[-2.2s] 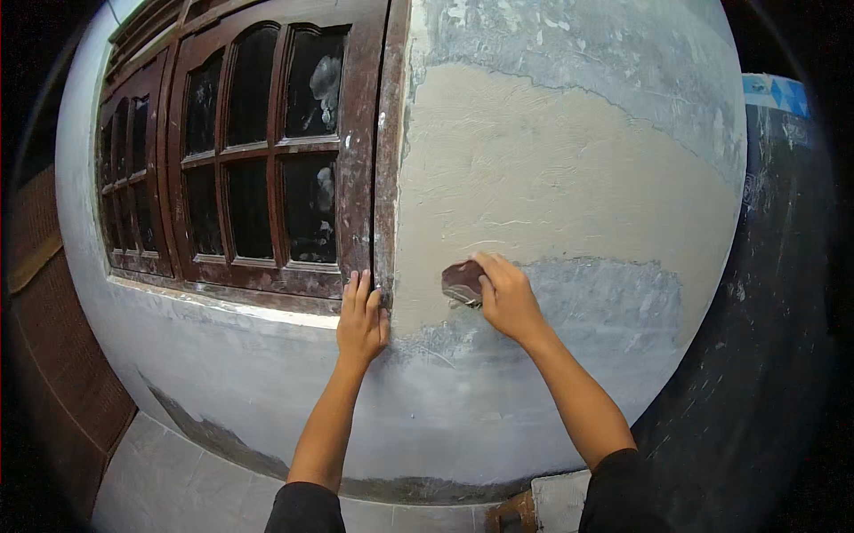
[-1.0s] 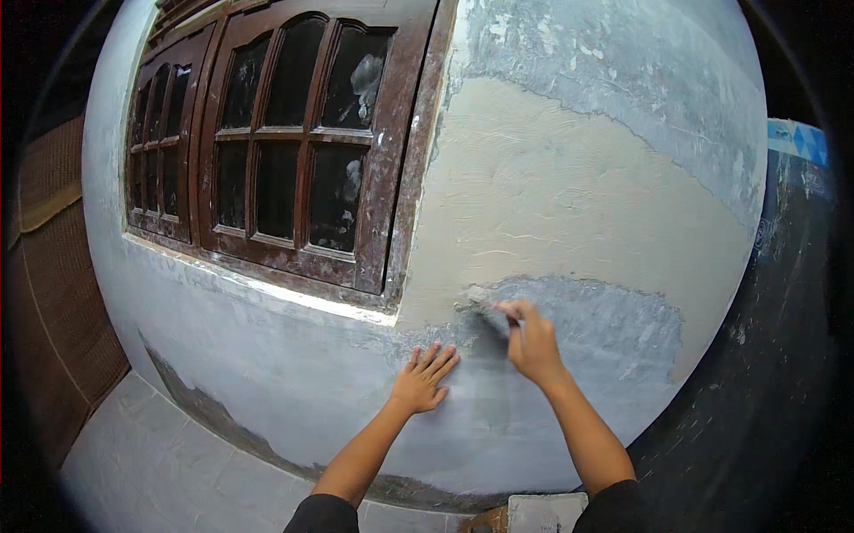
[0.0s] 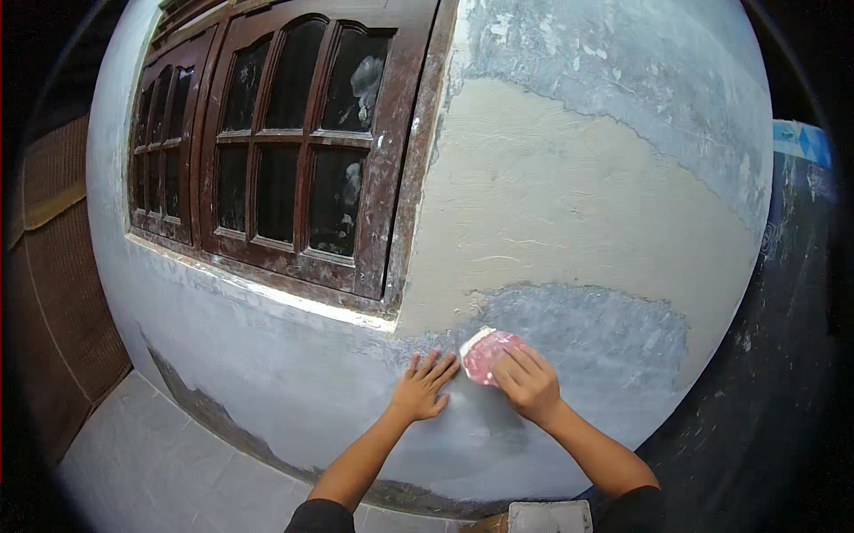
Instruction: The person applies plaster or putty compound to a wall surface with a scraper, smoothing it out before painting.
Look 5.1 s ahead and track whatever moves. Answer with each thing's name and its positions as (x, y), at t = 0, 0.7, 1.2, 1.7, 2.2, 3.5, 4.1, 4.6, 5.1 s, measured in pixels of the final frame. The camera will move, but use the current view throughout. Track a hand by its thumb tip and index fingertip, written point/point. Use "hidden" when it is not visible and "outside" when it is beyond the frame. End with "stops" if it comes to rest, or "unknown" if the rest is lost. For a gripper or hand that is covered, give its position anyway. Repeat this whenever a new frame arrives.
red plastic putty scraper: (491, 356) (480, 292) (497, 267) (476, 288) (486, 281) (465, 273) (472, 270) (483, 261) (499, 259)
right hand: (501, 373)/(495, 363) (500, 287)/(496, 268) (510, 270)/(507, 249) (498, 281)/(495, 261) (504, 280)/(502, 259) (483, 260)/(468, 248) (490, 257)/(479, 241) (498, 254)/(488, 237) (512, 258)/(506, 240)

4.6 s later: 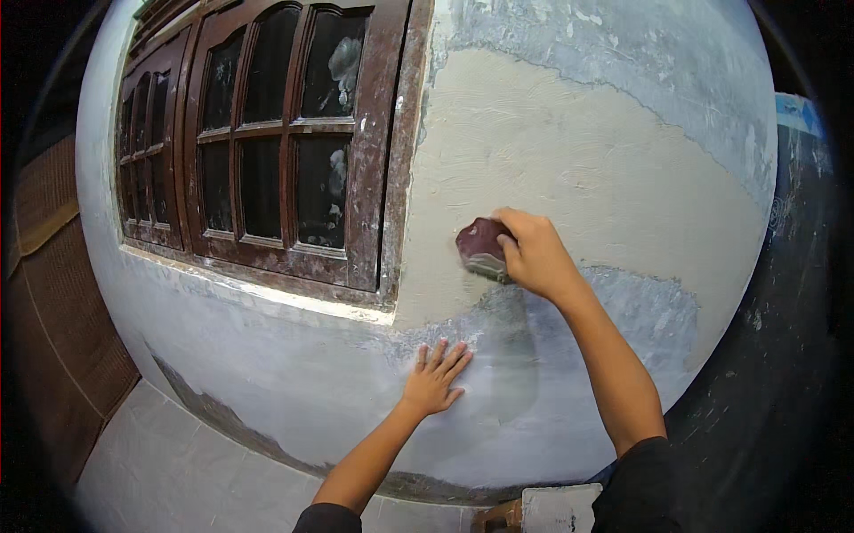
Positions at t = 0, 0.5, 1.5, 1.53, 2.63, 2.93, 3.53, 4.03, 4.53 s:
red plastic putty scraper: (486, 249) (502, 247) (495, 270) (499, 267) (573, 364) (593, 420) (575, 464) (562, 509) (552, 512)
right hand: (501, 242)/(489, 223) (516, 245)/(509, 226) (532, 257)/(529, 237) (530, 258)/(527, 239) (584, 370)/(589, 359) (597, 427)/(604, 417) (575, 471)/(578, 466) (559, 512)/(567, 508) (552, 516)/(557, 515)

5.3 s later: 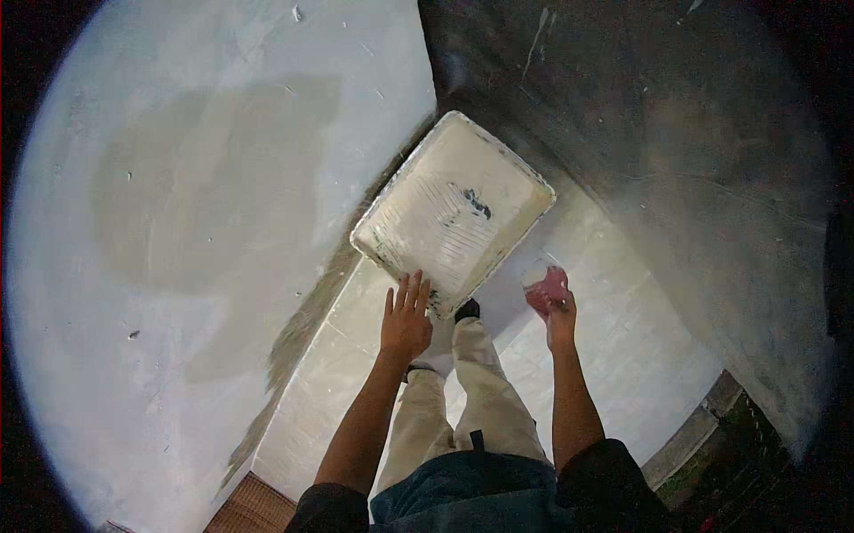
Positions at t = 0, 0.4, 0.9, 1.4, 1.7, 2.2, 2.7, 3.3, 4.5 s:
red plastic putty scraper: (546, 288) (516, 250) (500, 200) (498, 195) (498, 196) (489, 222) (393, 219) (205, 295) outside
left hand: (425, 322)/(423, 282) (428, 318)/(428, 278) (428, 295)/(424, 254) (428, 295)/(424, 253) (425, 304)/(421, 264) (419, 319)/(412, 280) (331, 324)/(315, 284) (197, 418)/(150, 401) (195, 393)/(142, 395)
right hand: (547, 296)/(554, 279) (534, 263)/(530, 249) (509, 207)/(513, 198) (508, 207)/(512, 194) (492, 188)/(507, 189) (498, 218)/(500, 210) (412, 219)/(397, 206) (234, 302)/(194, 250) outside

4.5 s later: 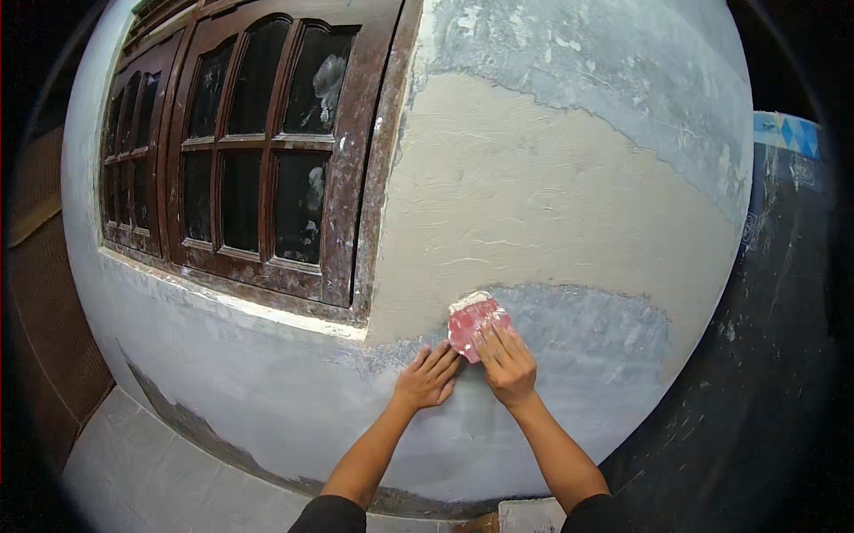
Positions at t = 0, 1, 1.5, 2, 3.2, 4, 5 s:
red plastic putty scraper: (478, 326) (480, 298) (492, 274) (469, 293) (478, 285) (468, 290) (490, 281)
right hand: (488, 353)/(479, 336) (502, 304)/(502, 279) (510, 282)/(512, 260) (497, 295)/(500, 275) (495, 293)/(503, 273) (488, 295)/(495, 276) (505, 291)/(515, 274)

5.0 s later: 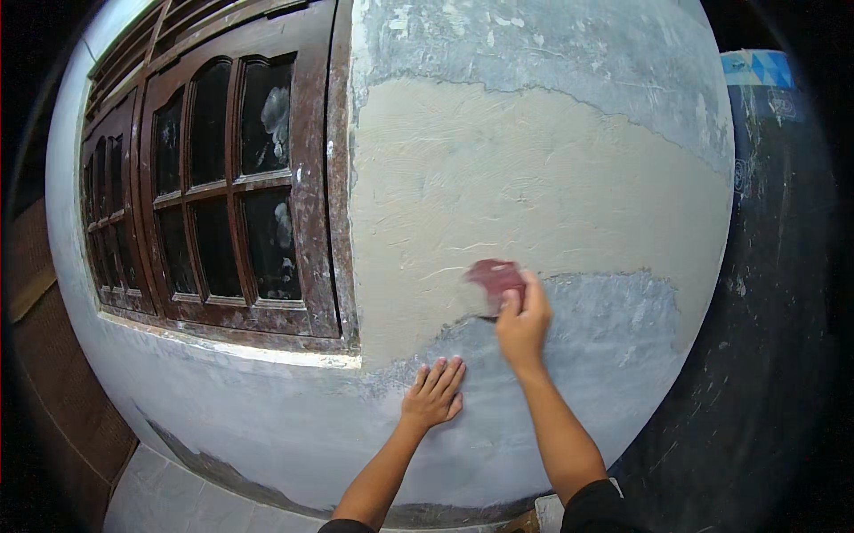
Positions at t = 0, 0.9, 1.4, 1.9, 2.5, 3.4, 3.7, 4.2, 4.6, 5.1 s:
red plastic putty scraper: (494, 288) (528, 276) (499, 293) (456, 307) (523, 279) (489, 293) (516, 285) (460, 308) (490, 295) (487, 290)
right hand: (510, 296)/(518, 277) (537, 288)/(544, 270) (519, 297)/(525, 277) (486, 305)/(491, 285) (531, 291)/(540, 272) (514, 293)/(521, 273) (528, 292)/(534, 275) (491, 306)/(498, 287) (510, 299)/(518, 281) (514, 294)/(522, 275)

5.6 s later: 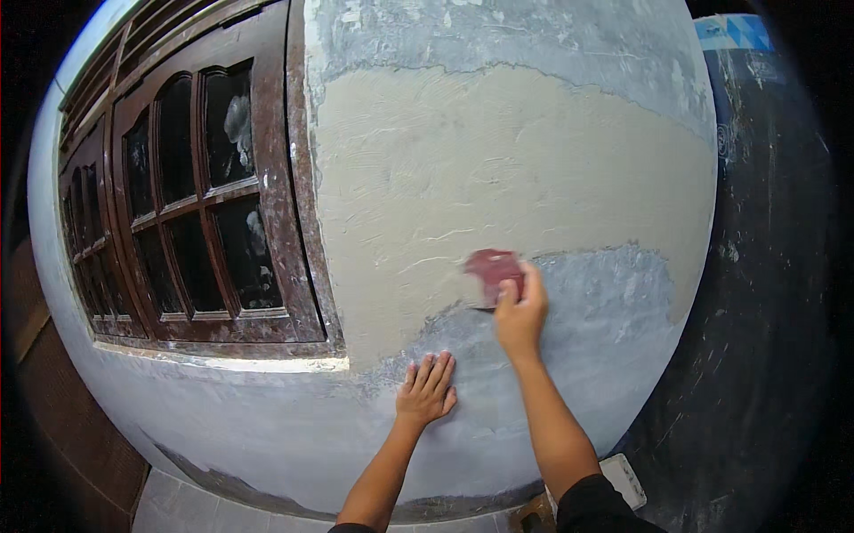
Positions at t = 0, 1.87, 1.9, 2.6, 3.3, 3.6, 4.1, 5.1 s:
red plastic putty scraper: (491, 278) (586, 361) (587, 368) (604, 441) (613, 476) (601, 478) (595, 479) (594, 482)
left hand: (450, 387)/(448, 358) (485, 419)/(486, 388) (492, 426)/(494, 395) (543, 476)/(552, 458) (539, 509)/(548, 498) (537, 513)/(544, 501) (536, 516)/(543, 501) (519, 528)/(526, 515)
right hand: (511, 283)/(518, 266) (596, 367)/(606, 361) (597, 374)/(607, 368) (608, 445)/(612, 442) (614, 478)/(618, 478) (605, 481)/(608, 477) stops

